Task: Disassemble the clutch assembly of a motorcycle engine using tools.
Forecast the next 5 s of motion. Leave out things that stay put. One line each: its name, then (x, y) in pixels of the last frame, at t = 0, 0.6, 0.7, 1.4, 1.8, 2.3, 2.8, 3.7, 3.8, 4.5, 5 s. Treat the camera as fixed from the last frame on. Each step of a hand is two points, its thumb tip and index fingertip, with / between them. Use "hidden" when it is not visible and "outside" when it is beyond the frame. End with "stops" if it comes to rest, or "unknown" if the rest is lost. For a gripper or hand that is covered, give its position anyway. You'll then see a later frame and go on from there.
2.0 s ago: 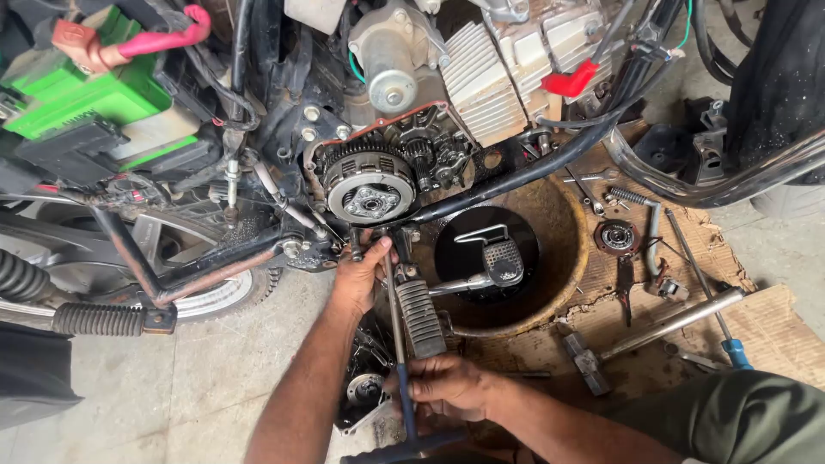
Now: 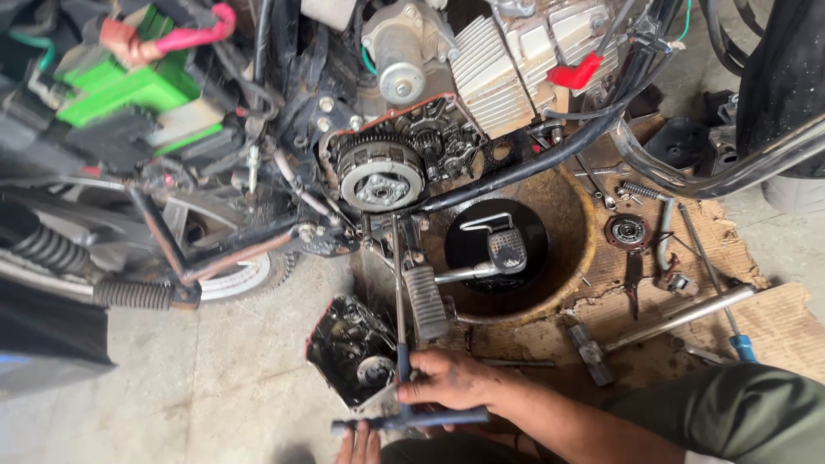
right hand: (402, 394)/(406, 392) (412, 404)/(393, 399) (412, 401)/(400, 408) (404, 399)/(379, 389) (401, 400)/(399, 393) (411, 398)/(403, 391) (409, 392)/(384, 382) (407, 399)/(393, 399) (405, 400)/(398, 395) (410, 375)/(404, 368) (413, 370)/(404, 371)

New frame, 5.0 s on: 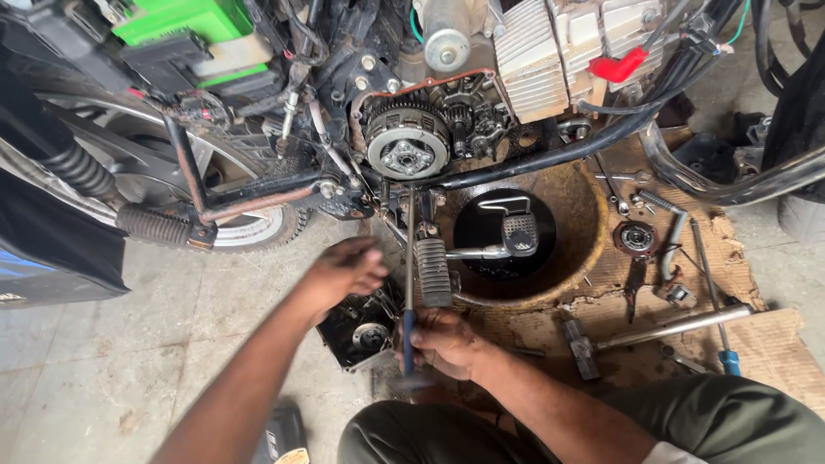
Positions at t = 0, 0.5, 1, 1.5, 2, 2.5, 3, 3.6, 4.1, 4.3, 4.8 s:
left hand: (375, 252)/(371, 240) (415, 236)/(409, 227) (398, 209)/(380, 191) (413, 189)/(401, 180) (412, 189)/(400, 182) (411, 190)/(398, 184) (413, 190)/(403, 184) (414, 190)/(404, 183) (412, 190)/(402, 183) (414, 191)/(403, 187) (414, 189)/(399, 179)
right hand: (411, 331)/(403, 331) (412, 339)/(399, 334) (421, 341)/(397, 330) (417, 351)/(396, 349) (412, 355)/(403, 351) (406, 355)/(405, 356) (407, 355)/(399, 346) (411, 347)/(387, 335) (410, 357)/(397, 349) (410, 352)/(386, 336) (406, 354)/(401, 348)

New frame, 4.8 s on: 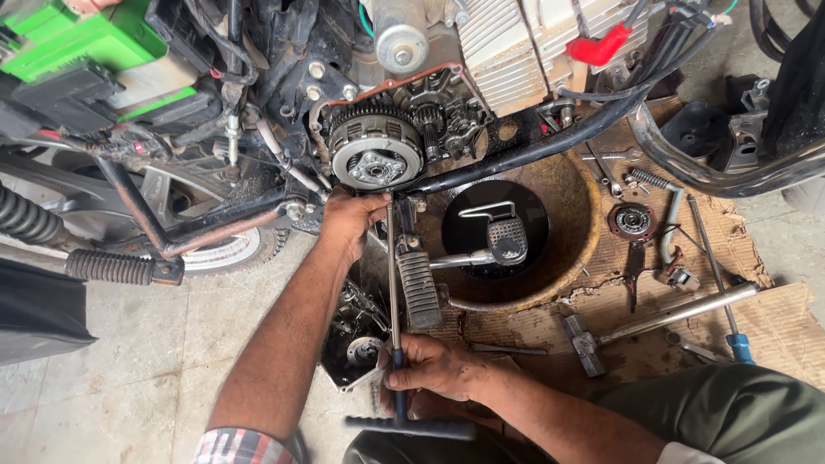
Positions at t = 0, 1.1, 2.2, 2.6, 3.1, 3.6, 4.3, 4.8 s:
dark blue T-handle socket wrench: (394, 330) (419, 424) hidden hidden hidden hidden hidden hidden
black metal guard plate: hidden hidden hidden hidden (404, 178) (421, 180) (438, 192) (581, 213)
small dark bolts: hidden hidden (368, 274) (373, 264) (365, 264) (362, 262) (360, 266) (346, 268)
left hand: (386, 195)/(371, 185) (369, 318)/(350, 312) (377, 263)/(376, 265) (380, 251)/(384, 251) (372, 251)/(378, 250) (368, 250)/(376, 250) (368, 253)/(373, 254) (351, 252)/(353, 256)
right hand: (391, 378)/(386, 371) outside (668, 270)/(684, 256) (408, 194)/(407, 169) (414, 173)/(422, 161) (445, 189)/(450, 181) (478, 221)/(484, 213) (614, 223)/(617, 212)

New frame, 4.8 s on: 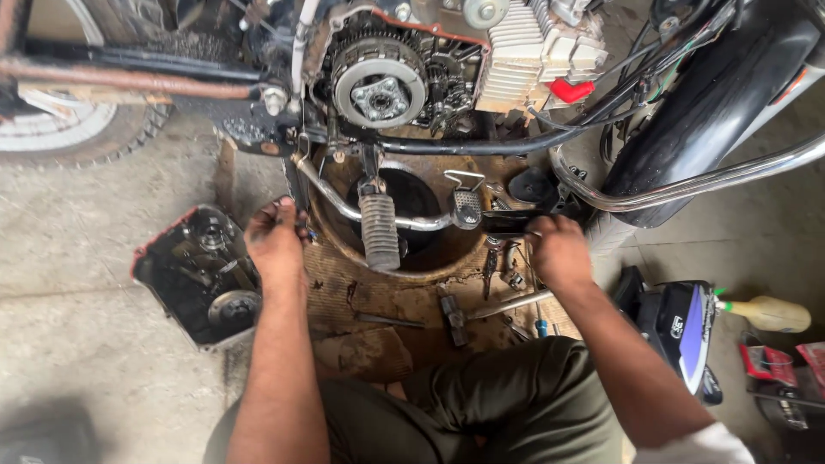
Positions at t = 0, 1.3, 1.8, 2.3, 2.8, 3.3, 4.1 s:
black metal guard plate: (512, 222) (463, 228) (287, 262) hidden hidden hidden hidden
small dark bolts: (273, 217) hidden (429, 243) (303, 203) (329, 219) hidden hidden
left hand: (288, 200)/(286, 205) (331, 193)/(323, 191) (426, 258)/(417, 244) (319, 206)/(314, 205) (341, 214)/(334, 214) (328, 215)/(326, 210) unknown
right hand: (534, 234)/(537, 226) (475, 234)/(483, 235) (306, 279)/(312, 272) (310, 304)/(307, 297) (430, 310)/(428, 303) (401, 318)/(405, 323) outside/(619, 445)

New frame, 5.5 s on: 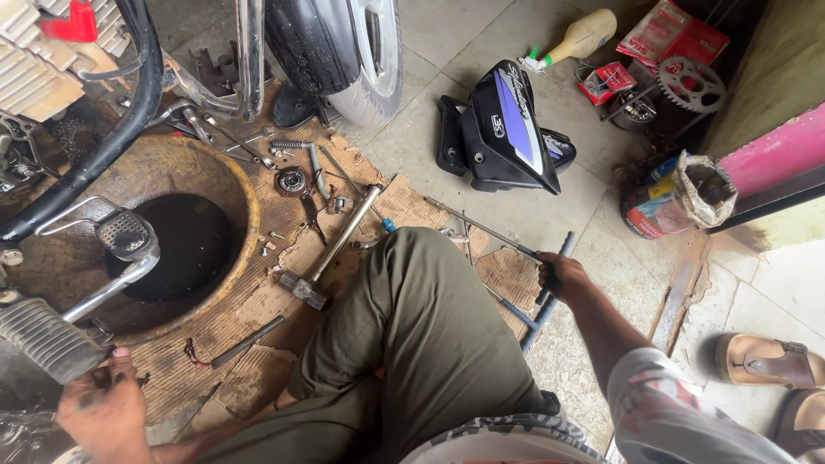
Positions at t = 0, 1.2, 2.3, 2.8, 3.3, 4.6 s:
dark blue T-handle socket wrench: (505, 241) (467, 228) stops
blue T-handle wrench with wider socket: (508, 307) (623, 249) (177, 335) (131, 345) (138, 344) (146, 366)
small dark bolts: (106, 367) (171, 367) hidden hidden hidden hidden
left hand: (121, 358)/(117, 362) (197, 357)/(163, 348) (71, 318)/(32, 293) (139, 433)/(182, 377) (125, 421)/(168, 429) outside
right hand: (540, 253)/(541, 257) (688, 254)/(672, 265) (155, 454)/(143, 408) outside/(74, 379) (215, 452)/(213, 411) (167, 441)/(145, 458)

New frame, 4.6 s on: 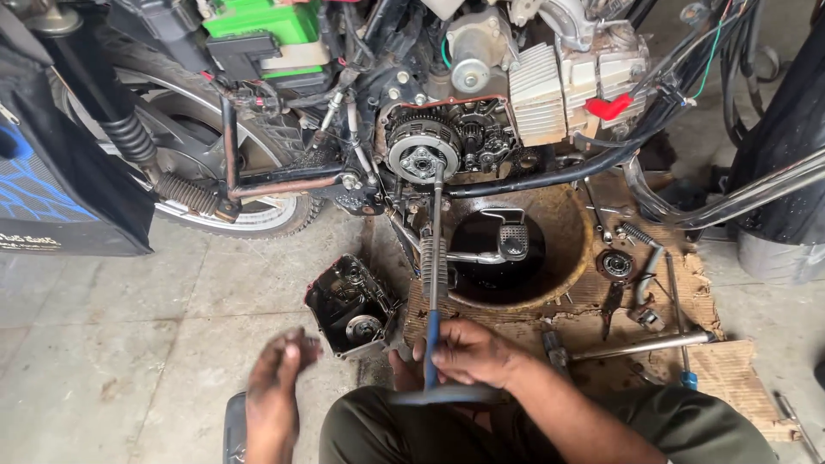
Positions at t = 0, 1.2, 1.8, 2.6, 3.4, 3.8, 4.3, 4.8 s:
blue T-handle wrench with wider socket: (434, 294) (426, 295) (427, 294) (393, 306) (410, 286) (406, 287) (383, 296) (387, 292)
left hand: (292, 345)/(298, 329) (468, 405)/(411, 337) (451, 376)/(434, 354) (359, 360)/(399, 353) (420, 401)/(420, 378) (335, 463)/(398, 439) (394, 401)/(325, 355) (387, 378)/(350, 335)
right hand: (439, 360)/(420, 355) (425, 342)/(408, 315) (745, 283)/(721, 266) (423, 310)/(420, 305) (396, 325)/(392, 315) (406, 321)/(388, 306) (381, 335)/(370, 312) (383, 322)/(371, 305)

